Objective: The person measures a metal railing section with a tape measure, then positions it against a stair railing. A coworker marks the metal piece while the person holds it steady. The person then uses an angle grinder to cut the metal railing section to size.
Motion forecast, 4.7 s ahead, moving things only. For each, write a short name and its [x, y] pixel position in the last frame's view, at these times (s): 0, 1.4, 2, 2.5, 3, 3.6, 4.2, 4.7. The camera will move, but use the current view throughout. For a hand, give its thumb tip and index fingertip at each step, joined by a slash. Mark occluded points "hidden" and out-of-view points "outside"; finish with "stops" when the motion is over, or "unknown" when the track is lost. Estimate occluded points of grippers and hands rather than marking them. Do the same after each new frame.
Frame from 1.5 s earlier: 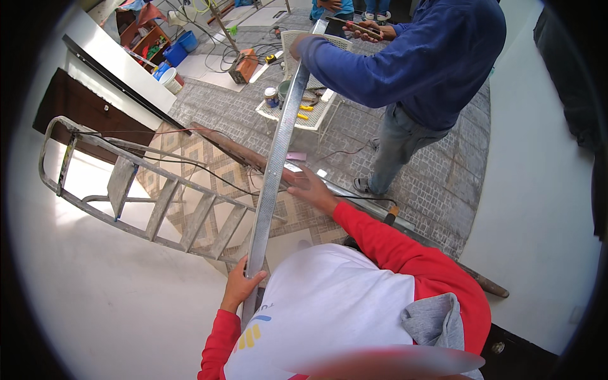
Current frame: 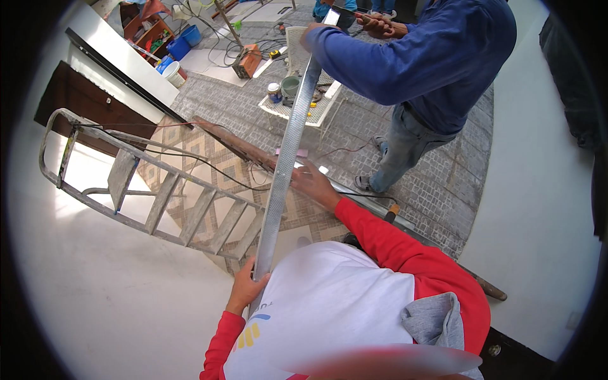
long silver metal channel: [283, 169] [281, 166] [279, 164] [278, 165] [282, 168] [282, 170] [280, 170] [290, 153]
right hand: [291, 184]/[301, 162] [297, 179]/[309, 157] [299, 178]/[312, 157] [297, 182]/[311, 160] [300, 182]/[314, 161] [303, 181]/[316, 160] [297, 181]/[309, 160] [298, 179]/[303, 163]

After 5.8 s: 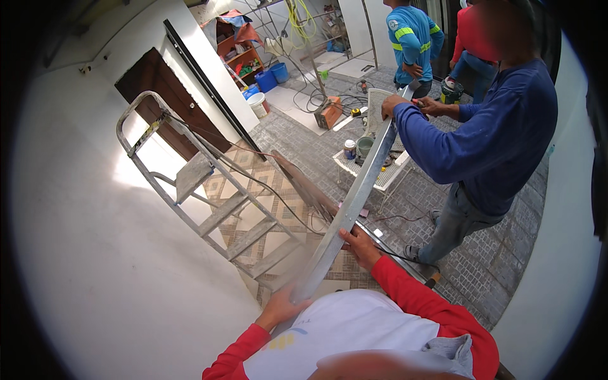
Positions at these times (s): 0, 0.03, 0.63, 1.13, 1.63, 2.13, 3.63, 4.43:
long silver metal channel: [357, 198] [358, 194] [356, 198] [357, 199] [357, 199] [357, 198] [331, 186] [332, 193]
left hand: [311, 301]/[296, 282] [311, 300]/[297, 281] [313, 302]/[297, 283] [314, 304]/[297, 282] [314, 304]/[296, 281] [310, 302]/[295, 281] [291, 302]/[291, 295] [281, 297]/[285, 296]
right hand: [341, 228]/[339, 219] [341, 227]/[339, 218] [343, 230]/[340, 220] [343, 231]/[339, 222] [343, 231]/[340, 222] [340, 232]/[338, 224] [326, 220]/[327, 204] [324, 227]/[322, 219]

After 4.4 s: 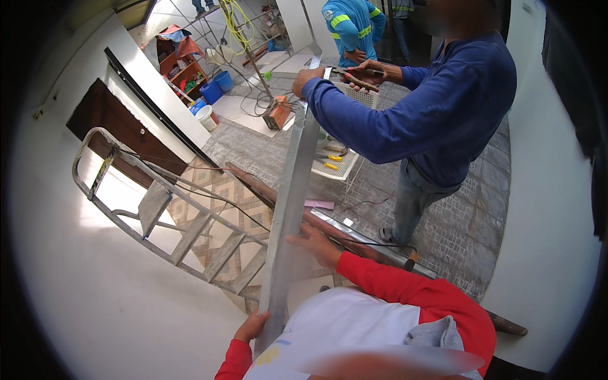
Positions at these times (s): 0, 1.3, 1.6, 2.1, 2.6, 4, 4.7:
long silver metal channel: [291, 199] [289, 203] [288, 199] [292, 198] [297, 200] [309, 201] [309, 199]
right hand: [289, 237]/[286, 229] [282, 249]/[288, 228] [284, 242]/[291, 223] [289, 241]/[294, 223] [292, 239]/[297, 225] [298, 230]/[298, 226] [300, 226]/[299, 220]

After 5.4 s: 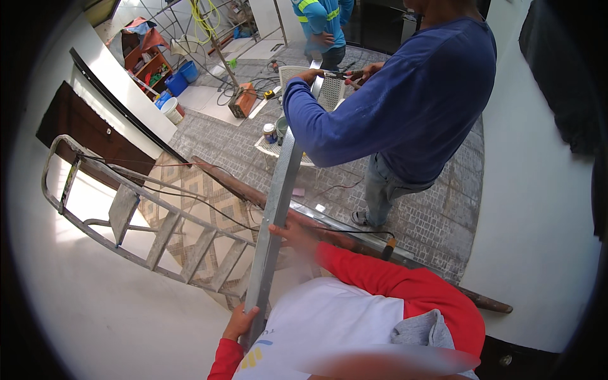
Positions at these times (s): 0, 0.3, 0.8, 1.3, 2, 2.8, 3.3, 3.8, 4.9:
long silver metal channel: [280, 192] [280, 193] [279, 194] [273, 192] [275, 182] [265, 186] [269, 183] [273, 184] [281, 192]
left hand: [257, 308]/[256, 306] [256, 309]/[255, 307] [256, 309]/[255, 310] [250, 306]/[248, 307] [255, 300]/[252, 301] [256, 301]/[253, 302] [260, 292]/[257, 293] [260, 291]/[256, 291] [258, 301]/[255, 301]
right hand: [269, 226]/[269, 220] [271, 228]/[271, 221] [270, 229]/[270, 221] [263, 229]/[266, 217] [263, 231]/[264, 216] [258, 231]/[259, 217] [260, 228]/[261, 216] [262, 229]/[260, 218] [276, 226]/[272, 216]

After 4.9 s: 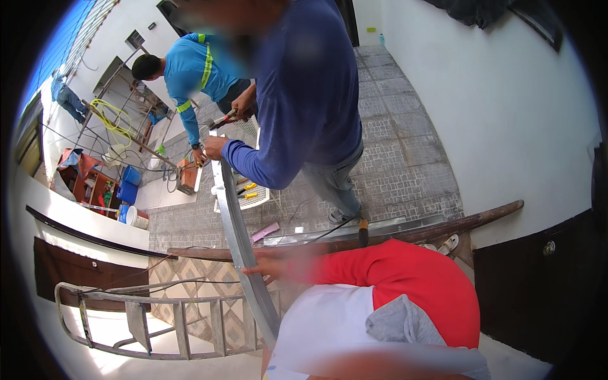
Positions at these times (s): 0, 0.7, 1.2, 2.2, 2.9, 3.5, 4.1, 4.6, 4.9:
long silver metal channel: [237, 241] [243, 240] [250, 240] [248, 240] [251, 237] [249, 240] [240, 245] [240, 251] [240, 251]
left hand: [277, 338]/[277, 340] [291, 343]/[288, 342] [295, 343]/[291, 340] [293, 342]/[290, 340] [290, 336]/[289, 334] [291, 338]/[290, 336] [292, 342]/[294, 342] [286, 349]/[288, 343] [285, 351]/[291, 349]
right hand: [243, 271]/[242, 265] [250, 271]/[251, 270] [256, 270]/[256, 270] [254, 270]/[254, 268] [258, 266]/[257, 259] [257, 268]/[256, 265] [252, 276]/[251, 276] [247, 283]/[248, 279] [245, 287]/[247, 280]

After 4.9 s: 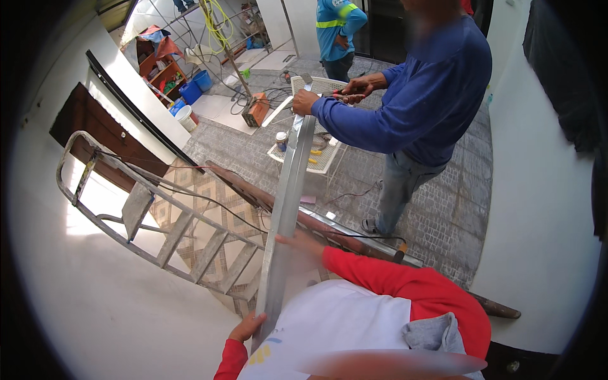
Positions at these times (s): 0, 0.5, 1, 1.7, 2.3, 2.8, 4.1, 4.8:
long silver metal channel: [287, 203] [282, 206] [254, 211] [244, 190] [194, 211] [201, 208] [321, 180] [322, 190]
left hand: [263, 314]/[267, 315] [258, 315]/[261, 315] [240, 319]/[245, 320] [255, 299]/[250, 287] [190, 220]/[191, 200] [115, 196]/[128, 167] [272, 279]/[260, 254] [277, 284]/[265, 259]
right hand: [276, 238]/[277, 233] [272, 240]/[273, 237] [251, 246]/[249, 239] [233, 243]/[244, 217] [170, 211]/[177, 155] [282, 258]/[278, 210] [411, 90]/[420, 73] [406, 105]/[414, 98]

